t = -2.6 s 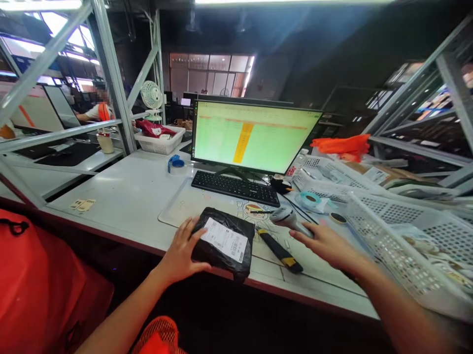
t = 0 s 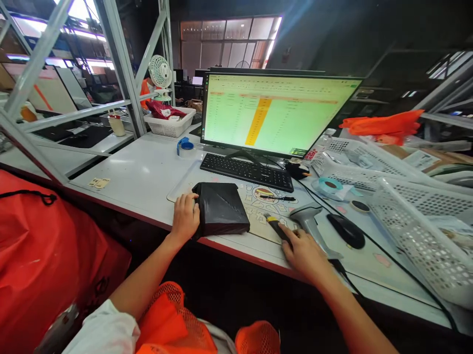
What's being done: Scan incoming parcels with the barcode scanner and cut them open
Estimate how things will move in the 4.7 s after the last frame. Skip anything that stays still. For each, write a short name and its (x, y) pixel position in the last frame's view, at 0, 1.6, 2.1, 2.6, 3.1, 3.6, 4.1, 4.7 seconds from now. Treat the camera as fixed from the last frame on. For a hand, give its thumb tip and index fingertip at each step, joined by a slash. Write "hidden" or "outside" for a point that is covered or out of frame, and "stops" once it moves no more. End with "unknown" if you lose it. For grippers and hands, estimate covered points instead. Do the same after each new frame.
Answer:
black plastic-wrapped parcel: (221, 208) (224, 285) hidden hidden hidden hidden hidden hidden
grey barcode scanner: (311, 223) (311, 223) (311, 223) (311, 223) (311, 218) (248, 187) (306, 206) (313, 213)
black and yellow utility knife: (279, 228) (290, 236) stops
light blue wrapped product box: hidden (220, 313) (224, 260) (231, 195) (233, 214) (230, 214) (232, 214) (223, 203)
left hand: (197, 203)/(201, 196) (219, 326)/(221, 277) (198, 254)/(210, 235) (224, 218)/(227, 190) (220, 218)/(216, 197) (209, 224)/(200, 188) (209, 227)/(211, 205) (204, 215)/(201, 199)
right hand: (287, 236)/(281, 222) (249, 300)/(247, 309) unknown

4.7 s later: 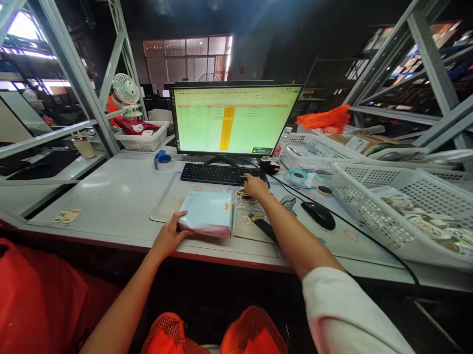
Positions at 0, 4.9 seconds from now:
left hand: (191, 230)/(186, 213) (166, 215)/(159, 222)

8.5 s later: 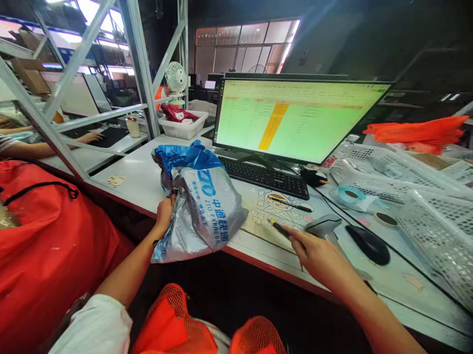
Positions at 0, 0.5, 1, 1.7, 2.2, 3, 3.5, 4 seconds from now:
grey and blue courier bag: (200, 205) (225, 216) (217, 221) (209, 224) (203, 227) (201, 220) (193, 242) (206, 232)
left hand: (179, 193)/(177, 207) (230, 201)/(229, 197) (233, 214)/(224, 216) (252, 222)/(234, 231) (189, 298)/(178, 316) (213, 240)/(210, 241) (247, 241)/(240, 240) (191, 321)/(186, 333)
right hand: (290, 237)/(278, 225) (278, 198)/(272, 190) (233, 195)/(230, 188) (216, 173)/(215, 168) (229, 167)/(231, 168) (217, 222)/(222, 186) (215, 186)/(211, 172) (231, 176)/(230, 175)

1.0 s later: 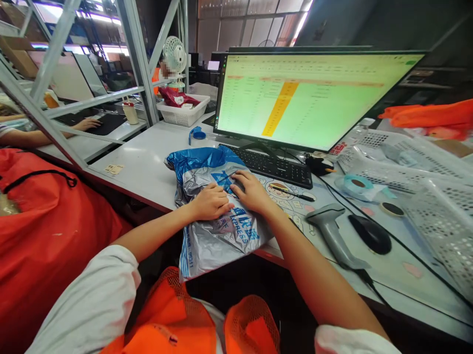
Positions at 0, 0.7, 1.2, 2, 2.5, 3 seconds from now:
grey and blue courier bag: (216, 210) (207, 214) (201, 217) (198, 210) (190, 231) (203, 222)
left hand: (232, 204)/(222, 206) (250, 212)/(231, 220) (184, 284)/(174, 300) (210, 230)/(207, 230) (244, 231)/(237, 229) (185, 305)/(180, 316)
right hand: (232, 185)/(229, 178) (215, 162)/(215, 157) (229, 156)/(231, 157) (215, 211)/(221, 176) (213, 176)/(210, 161) (231, 166)/(230, 164)

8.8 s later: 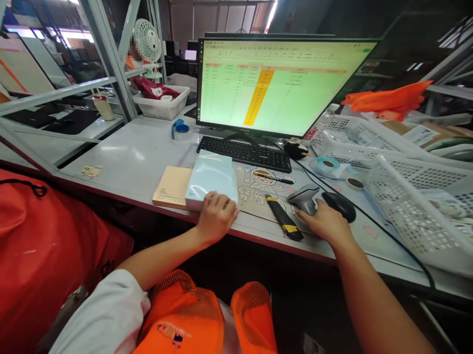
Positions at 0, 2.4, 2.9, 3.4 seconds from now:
grey barcode scanner: (307, 202) (310, 171) (305, 197) (310, 194)
light blue wrapped product box: (212, 181) (228, 198) (217, 197) (216, 204)
tan flat book: (174, 186) (243, 185) (210, 181) (220, 183)
left hand: (238, 209)/(234, 208) (225, 207)/(227, 196) (192, 203)/(191, 192) (203, 204)/(199, 190)
right hand: (296, 210)/(311, 205) (304, 180)/(323, 190) (301, 187)/(316, 183) (261, 166)/(260, 161)

